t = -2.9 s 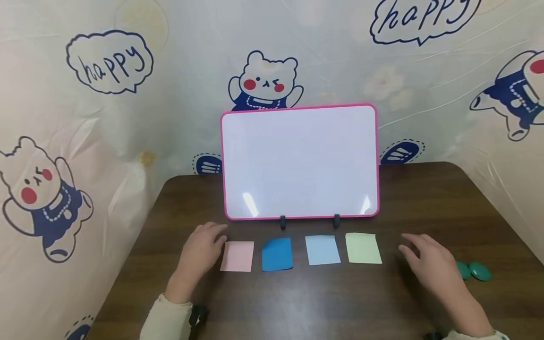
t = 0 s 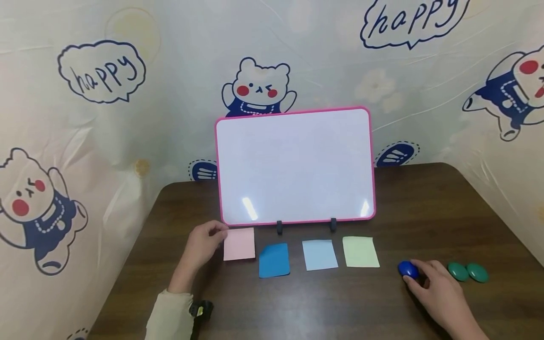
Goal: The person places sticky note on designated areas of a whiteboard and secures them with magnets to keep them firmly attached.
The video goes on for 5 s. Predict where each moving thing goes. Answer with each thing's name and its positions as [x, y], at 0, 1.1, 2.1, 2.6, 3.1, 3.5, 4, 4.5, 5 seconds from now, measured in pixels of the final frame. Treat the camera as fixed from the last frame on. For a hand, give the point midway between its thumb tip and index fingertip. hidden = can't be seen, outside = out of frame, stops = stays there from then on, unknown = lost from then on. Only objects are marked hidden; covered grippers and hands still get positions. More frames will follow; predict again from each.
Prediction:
pink sticky note: [239, 244] [237, 222] [237, 197] [236, 180] [237, 162] [235, 157] [234, 152] stops
left hand: [218, 231] [218, 209] [217, 183] [218, 168] [215, 151] [213, 146] [212, 142] stops

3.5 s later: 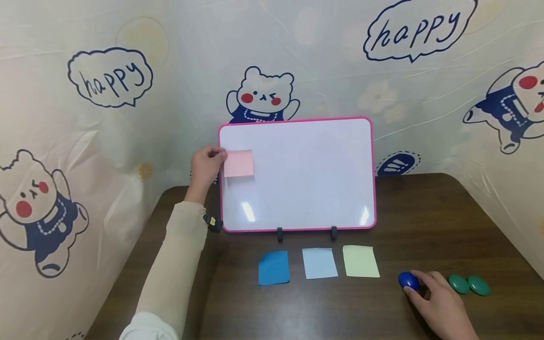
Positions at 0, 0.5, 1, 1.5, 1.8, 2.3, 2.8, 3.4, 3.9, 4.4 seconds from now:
blue round magnet: [409, 280] [409, 281] [409, 281] [409, 280] [408, 281] [408, 282] [408, 281] [407, 282] [406, 281] [395, 271]
right hand: [401, 282] [401, 282] [400, 281] [400, 282] [400, 282] [400, 284] [400, 283] [401, 284] [400, 282] [387, 273]

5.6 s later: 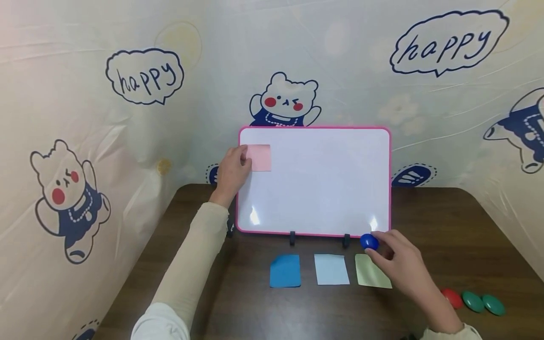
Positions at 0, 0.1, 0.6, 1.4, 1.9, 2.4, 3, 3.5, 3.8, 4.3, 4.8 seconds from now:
blue round magnet: [369, 243] [365, 239] [345, 224] [296, 181] [282, 169] [269, 160] [262, 153] [259, 153] stops
right hand: [361, 245] [357, 242] [338, 227] [288, 184] [273, 172] [260, 162] [253, 154] [251, 152] stops

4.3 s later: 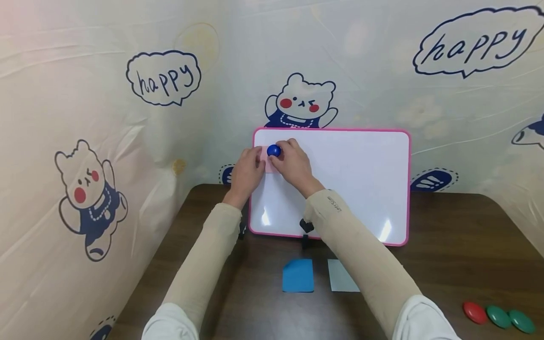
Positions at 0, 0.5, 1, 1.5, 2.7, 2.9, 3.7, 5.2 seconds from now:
left hand: [255, 154] [255, 154] [255, 154] [255, 155] [275, 217] [276, 229] [278, 256] [289, 265]
right hand: [265, 150] [262, 152] [264, 152] [264, 152] [330, 197] [350, 210] [418, 258] [473, 310]

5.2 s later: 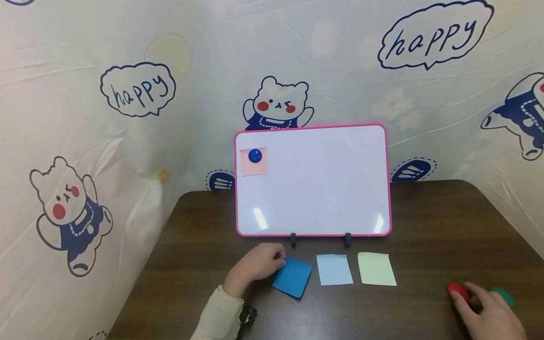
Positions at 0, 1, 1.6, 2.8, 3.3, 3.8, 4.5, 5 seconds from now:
dark blue sticky note: [292, 278] [291, 271] [292, 270] [292, 263] [290, 249] [291, 228] [291, 206] [293, 198]
left hand: [276, 264] [274, 257] [275, 256] [274, 248] [272, 237] [272, 216] [272, 195] [273, 188]

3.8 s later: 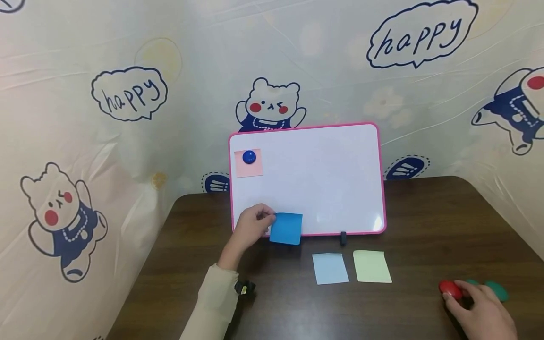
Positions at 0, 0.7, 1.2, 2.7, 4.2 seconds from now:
dark blue sticky note: [286, 229] [286, 206] [287, 198] [286, 179] [286, 158]
left hand: [267, 217] [266, 196] [267, 189] [265, 169] [264, 152]

